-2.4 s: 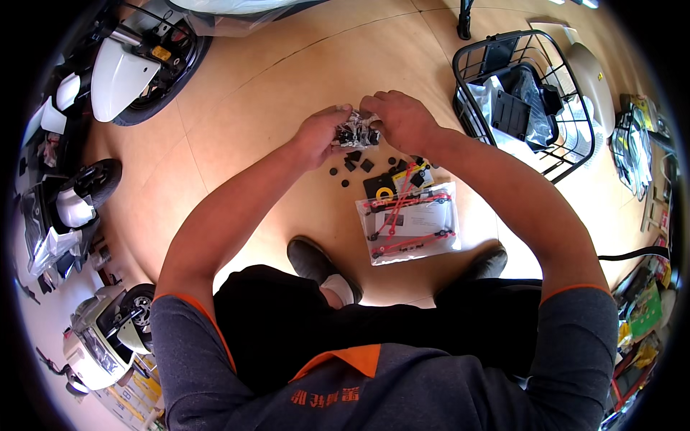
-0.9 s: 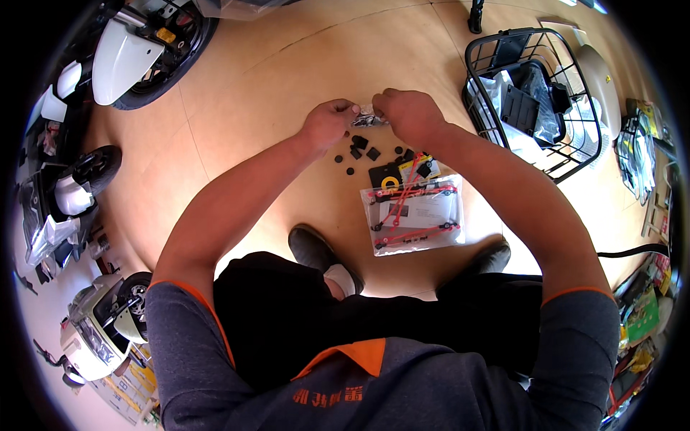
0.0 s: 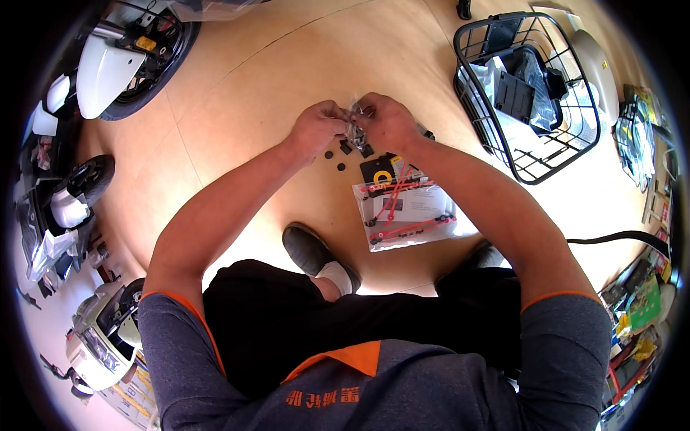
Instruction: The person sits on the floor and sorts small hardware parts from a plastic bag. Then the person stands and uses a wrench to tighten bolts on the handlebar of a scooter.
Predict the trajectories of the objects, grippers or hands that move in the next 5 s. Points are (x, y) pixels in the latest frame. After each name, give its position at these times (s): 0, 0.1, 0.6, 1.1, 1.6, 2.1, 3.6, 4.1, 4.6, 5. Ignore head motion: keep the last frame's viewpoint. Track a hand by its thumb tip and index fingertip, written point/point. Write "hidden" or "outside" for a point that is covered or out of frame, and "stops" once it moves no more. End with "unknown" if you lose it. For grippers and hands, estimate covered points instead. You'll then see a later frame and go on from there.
small clear plastic hardware bag: (356, 128) (353, 131) (350, 123) (345, 139) (339, 143) (333, 132) (348, 121) (357, 122) (362, 119) (376, 119)
left hand: (348, 123)/(346, 120) (346, 122)/(344, 119) (343, 112)/(348, 116) (350, 127)/(340, 123) (341, 128)/(333, 120) (336, 120)/(329, 120) (341, 118)/(336, 120) (343, 123)/(344, 108) (353, 117)/(349, 129) (356, 120)/(354, 130)
right hand: (357, 118)/(364, 112) (354, 119)/(359, 114) (357, 109)/(363, 112) (356, 122)/(362, 118) (348, 128)/(355, 123) (360, 117)/(359, 105) (366, 139)/(359, 127) (383, 133)/(377, 128) (375, 129)/(372, 128) (383, 126)/(384, 128)

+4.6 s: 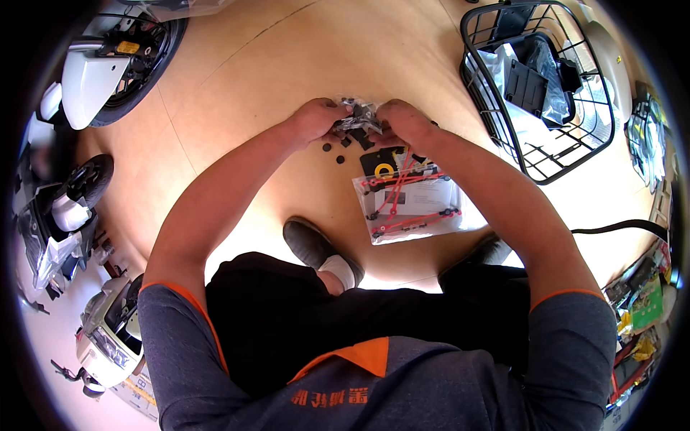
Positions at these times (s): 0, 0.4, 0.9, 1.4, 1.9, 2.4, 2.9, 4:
small clear plastic hardware bag: (359, 116) (371, 116) (383, 145) (411, 161) (426, 161) stops
left hand: (352, 106)/(348, 119) (355, 110)/(354, 121) (382, 159)/(377, 169) (353, 170)/(343, 180) (340, 153)/(331, 165) (333, 147)/(324, 159) (332, 144)/(323, 155) (333, 141)/(325, 153)
right hand: (377, 119)/(374, 117) (385, 115)/(386, 117) (402, 137)/(399, 132) (427, 145)/(418, 137) (388, 135)/(374, 130) (399, 109)/(397, 101) (397, 125)/(390, 119) (399, 119)/(395, 114)

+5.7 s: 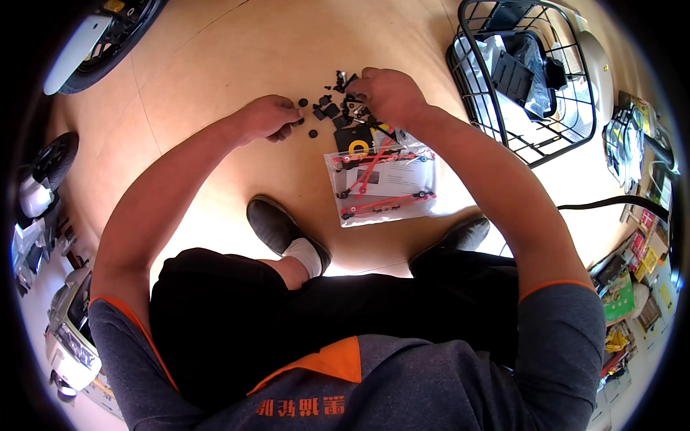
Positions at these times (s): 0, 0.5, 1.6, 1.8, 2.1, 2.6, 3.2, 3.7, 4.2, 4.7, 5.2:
handful of silver bolts: hidden (357, 82) (442, 120) (436, 114) (425, 112) (417, 110) (421, 123) (427, 115) (432, 111) (438, 126) (433, 127)
left hand: (303, 112)/(295, 124) (302, 113)/(292, 124) (322, 118)/(315, 112) (327, 101)/(321, 95) (324, 109)/(314, 107) (306, 95)/(297, 93) (281, 74)/(270, 78) (266, 71)/(254, 74) (308, 94)/(303, 91) (341, 130)/(340, 124) (327, 129)/(324, 125)
right hand: (368, 97)/(356, 92) (360, 86)/(361, 77) (435, 107)/(426, 117) (434, 101)/(421, 112) (434, 91)/(406, 107) (423, 97)/(399, 106) (413, 107)/(400, 117) (418, 103)/(410, 111) (422, 96)/(410, 105) (426, 114)/(421, 121) (422, 116)/(419, 124)

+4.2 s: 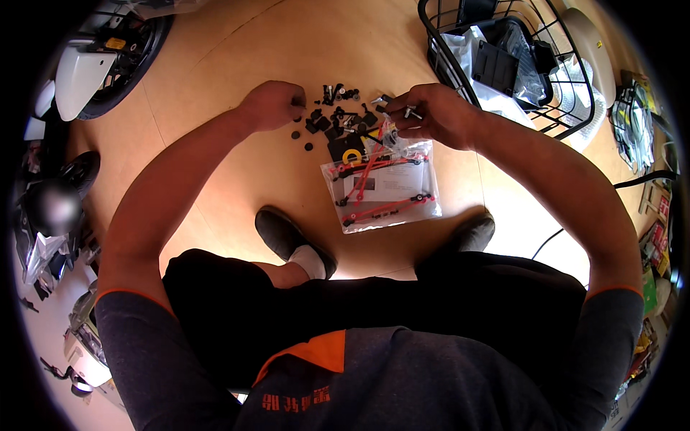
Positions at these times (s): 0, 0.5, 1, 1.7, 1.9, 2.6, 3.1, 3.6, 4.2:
handful of silver bolts: (413, 113) (421, 127) (418, 129) (420, 133) (420, 129) (411, 121) (422, 126) (418, 124) (382, 122)
left hand: (300, 111)/(297, 108) (334, 141)/(334, 135) (322, 141)/(320, 138) (339, 93)/(339, 87) (357, 91)/(350, 89) (335, 124)/(332, 116) (346, 132)/(350, 120) stops
right hand: (400, 100)/(392, 110) (409, 116)/(405, 125) (406, 119)/(404, 127) (406, 124)/(403, 133) (407, 119)/(405, 129) (404, 94)/(393, 115) (410, 107)/(404, 124) (408, 103)/(401, 117) (381, 114)/(372, 122)

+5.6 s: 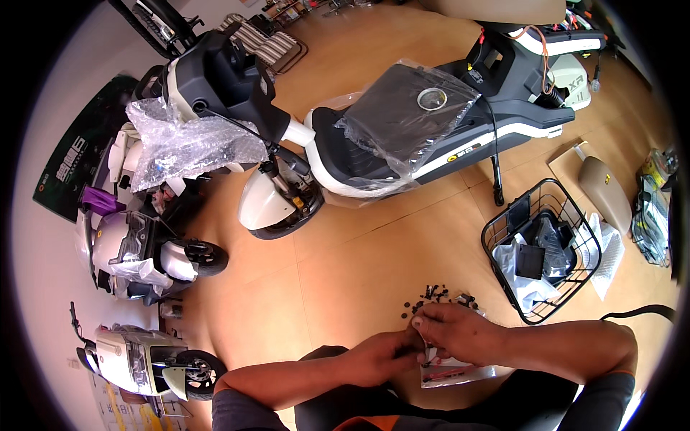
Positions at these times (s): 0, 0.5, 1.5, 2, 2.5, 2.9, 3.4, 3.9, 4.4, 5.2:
black scooter handlebar: (162, 27) (162, 27) (162, 27) (162, 27) (162, 27) (206, 45) (199, 44) stops
left hand: (421, 360)/(420, 356) (401, 394)/(397, 388) outside (183, 414)/(174, 421) (120, 212)/(128, 215) (163, 31)/(189, 29) (153, 20)/(177, 11) outside/(174, 6) outside/(168, 5) outside/(170, 9)
right hand: (419, 323)/(415, 336) (414, 386)/(414, 380) outside unknown

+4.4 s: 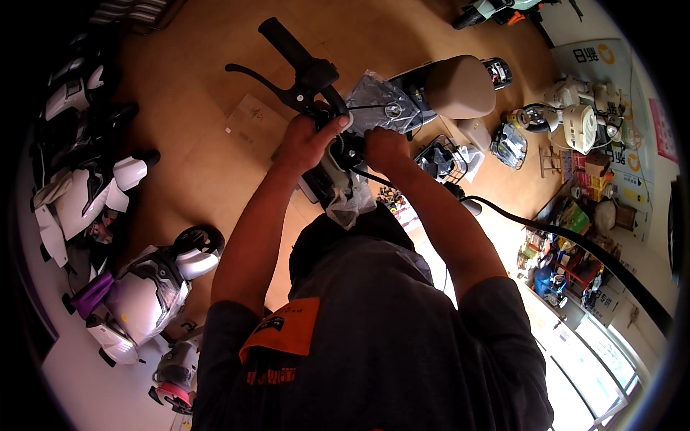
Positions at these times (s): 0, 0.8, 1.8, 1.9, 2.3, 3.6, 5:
left hand: (345, 119)/(339, 122) (346, 118)/(336, 124) (391, 260)/(401, 267) (400, 256)/(412, 264) (394, 234)/(393, 243) (382, 196)/(382, 194) (385, 200)/(382, 198)
right hand: (371, 148)/(372, 143) (371, 145)/(367, 140) (363, 277)/(366, 264) (377, 282)/(382, 269) (397, 267)/(403, 258) (368, 237)/(366, 233) (367, 235)/(366, 232)

